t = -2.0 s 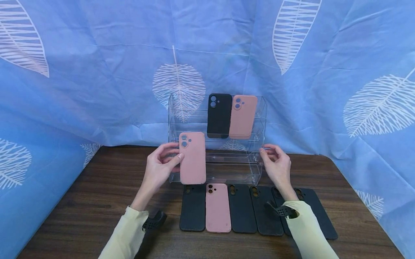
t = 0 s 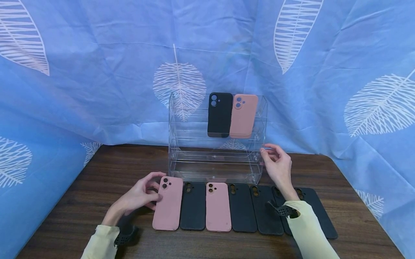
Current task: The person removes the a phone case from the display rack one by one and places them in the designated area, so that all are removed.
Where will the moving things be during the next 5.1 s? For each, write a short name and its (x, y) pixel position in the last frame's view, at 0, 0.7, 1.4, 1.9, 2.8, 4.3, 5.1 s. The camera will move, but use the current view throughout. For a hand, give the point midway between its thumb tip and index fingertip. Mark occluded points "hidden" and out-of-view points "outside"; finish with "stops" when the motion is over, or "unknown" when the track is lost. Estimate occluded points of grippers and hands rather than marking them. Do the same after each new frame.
left hand: (168, 186) (170, 190) (168, 185) (173, 157) (201, 126) (216, 106) (211, 105)

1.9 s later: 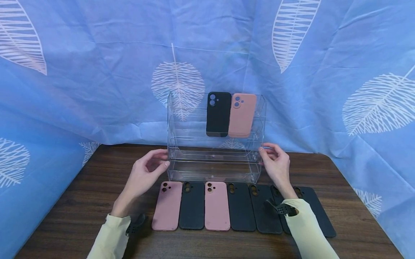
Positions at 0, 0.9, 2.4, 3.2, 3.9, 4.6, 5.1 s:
black phone case: (219, 114) (219, 114) (219, 114) (215, 112) (210, 112) (209, 129) (203, 143)
left hand: (172, 157) (200, 126) (215, 105) (210, 105) (203, 104) (201, 119) (196, 133)

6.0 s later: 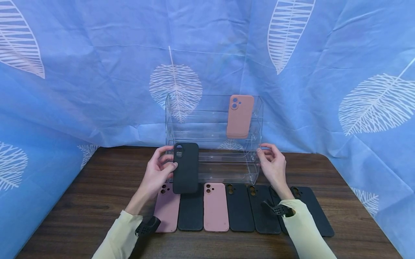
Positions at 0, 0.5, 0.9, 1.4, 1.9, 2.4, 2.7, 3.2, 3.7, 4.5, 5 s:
black phone case: (185, 168) (173, 179) (163, 186) (149, 194) (142, 200) (143, 204) (144, 207) (146, 202) stops
left hand: (179, 155) (166, 164) (156, 172) (144, 177) (140, 182) (143, 189) (143, 192) (144, 186) (161, 170) (200, 142) (219, 128)

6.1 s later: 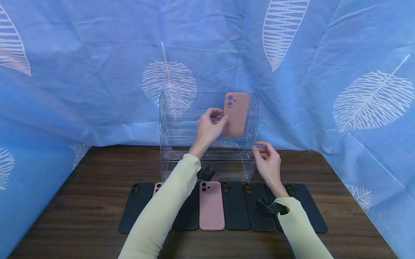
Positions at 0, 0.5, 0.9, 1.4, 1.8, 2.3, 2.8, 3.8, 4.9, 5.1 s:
pink phone case: (235, 114) (236, 115) (234, 113) (231, 108) (227, 109) (222, 116) (219, 132) (195, 156) (165, 176) (158, 178)
left hand: (230, 114) (231, 113) (228, 112) (225, 107) (222, 108) (216, 116) (211, 130) (188, 153) (158, 172) (151, 174)

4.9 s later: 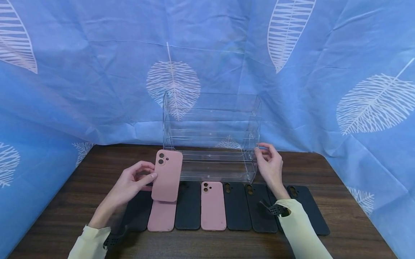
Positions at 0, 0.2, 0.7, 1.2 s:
pink phone case: (167, 176) (160, 178) (143, 182) (127, 190)
left hand: (160, 172) (154, 173) (137, 176) (122, 182)

